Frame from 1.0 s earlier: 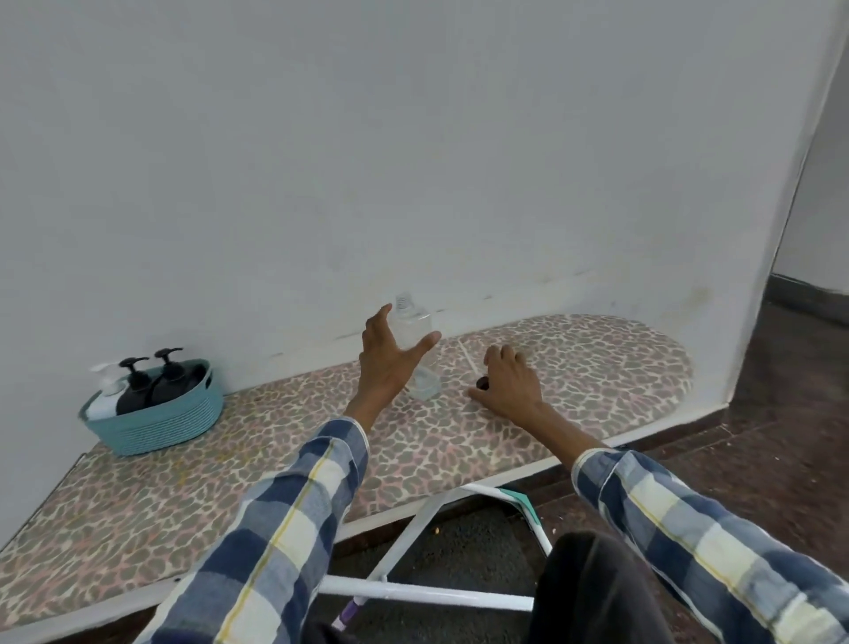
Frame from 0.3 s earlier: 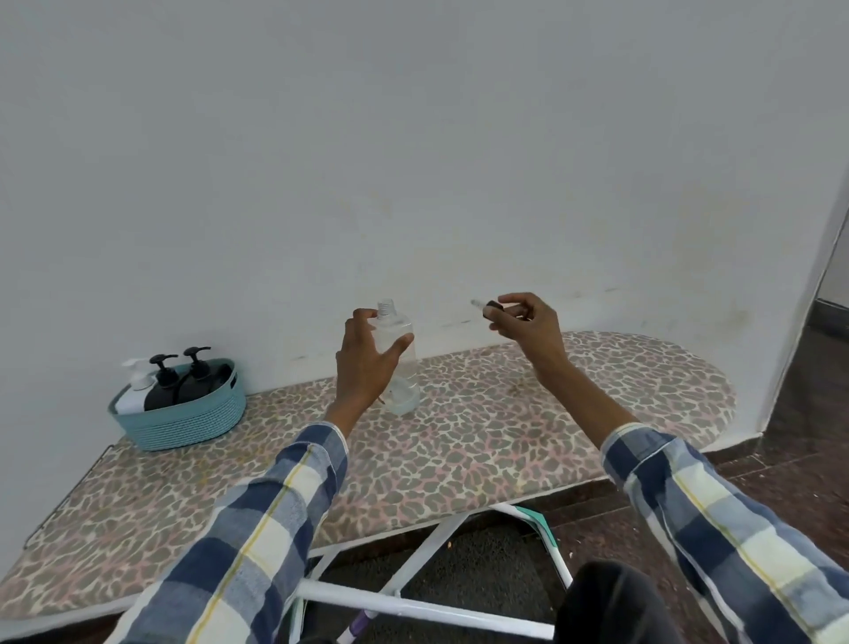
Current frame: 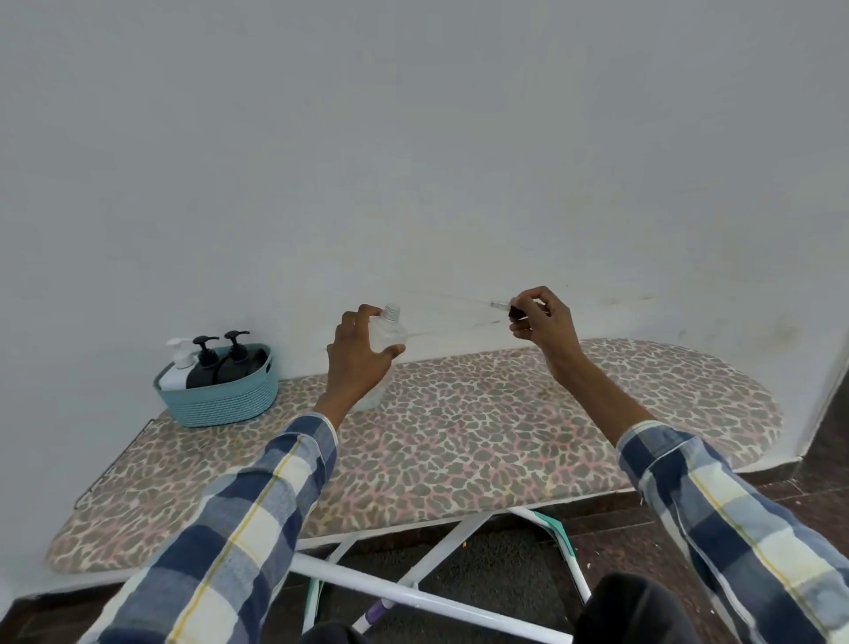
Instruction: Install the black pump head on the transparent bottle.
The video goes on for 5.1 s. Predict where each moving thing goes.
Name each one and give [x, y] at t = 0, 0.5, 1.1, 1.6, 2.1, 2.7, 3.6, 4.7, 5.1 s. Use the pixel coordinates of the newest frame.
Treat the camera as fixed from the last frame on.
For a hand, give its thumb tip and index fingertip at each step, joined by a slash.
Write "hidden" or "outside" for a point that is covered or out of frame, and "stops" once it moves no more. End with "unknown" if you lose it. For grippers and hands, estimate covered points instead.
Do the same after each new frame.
transparent bottle: [379, 360] [372, 370] [379, 369] [406, 378] [390, 380] stops
black pump head: [523, 311] [517, 316] [515, 305] [410, 306] [375, 308] [386, 304] [381, 312] stops
left hand: [403, 348]/[378, 317] [398, 365]/[379, 332] [409, 375]/[393, 338] [428, 358]/[400, 331] [410, 347]/[381, 326] [420, 343]/[394, 323] stops
right hand: [515, 301]/[515, 308] [501, 310]/[507, 315] [498, 304]/[507, 296] [410, 326]/[410, 311] [381, 328]/[376, 318] [381, 323]/[388, 318] [371, 327]/[384, 320] stops

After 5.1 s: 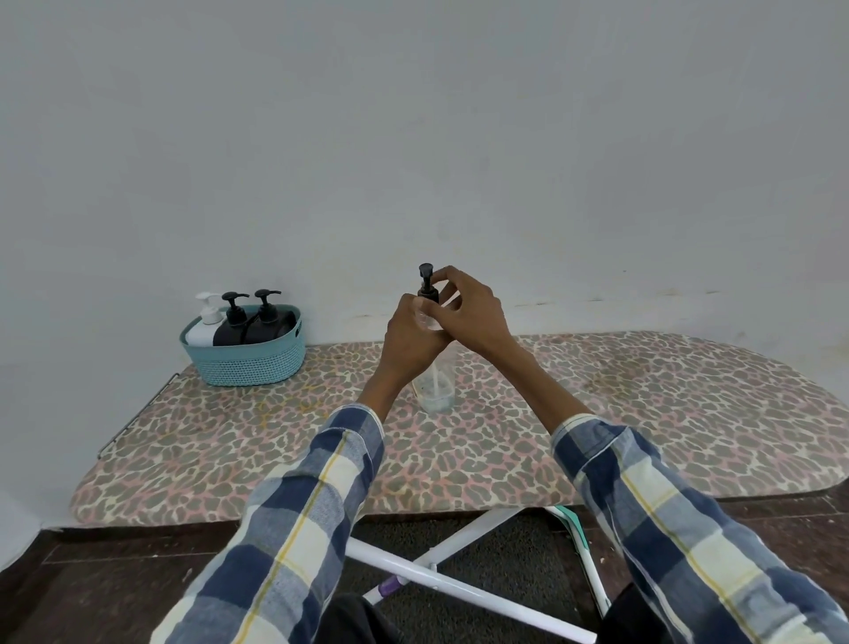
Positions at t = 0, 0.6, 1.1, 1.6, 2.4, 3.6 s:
transparent bottle: [432, 359] [432, 359] [434, 358] [431, 354] [433, 355] [505, 326]
black pump head: [427, 283] [429, 281] [431, 282] [428, 284] [434, 282] [509, 263]
left hand: [462, 321]/[437, 299] [458, 322]/[431, 297] [449, 321]/[426, 309] [449, 323]/[415, 306] [452, 322]/[416, 305] [490, 331]/[480, 325]
right hand: [418, 300]/[428, 289] [421, 298]/[425, 291] [422, 297]/[432, 293] [434, 306]/[424, 264] [436, 303]/[429, 288] [513, 328]/[528, 316]

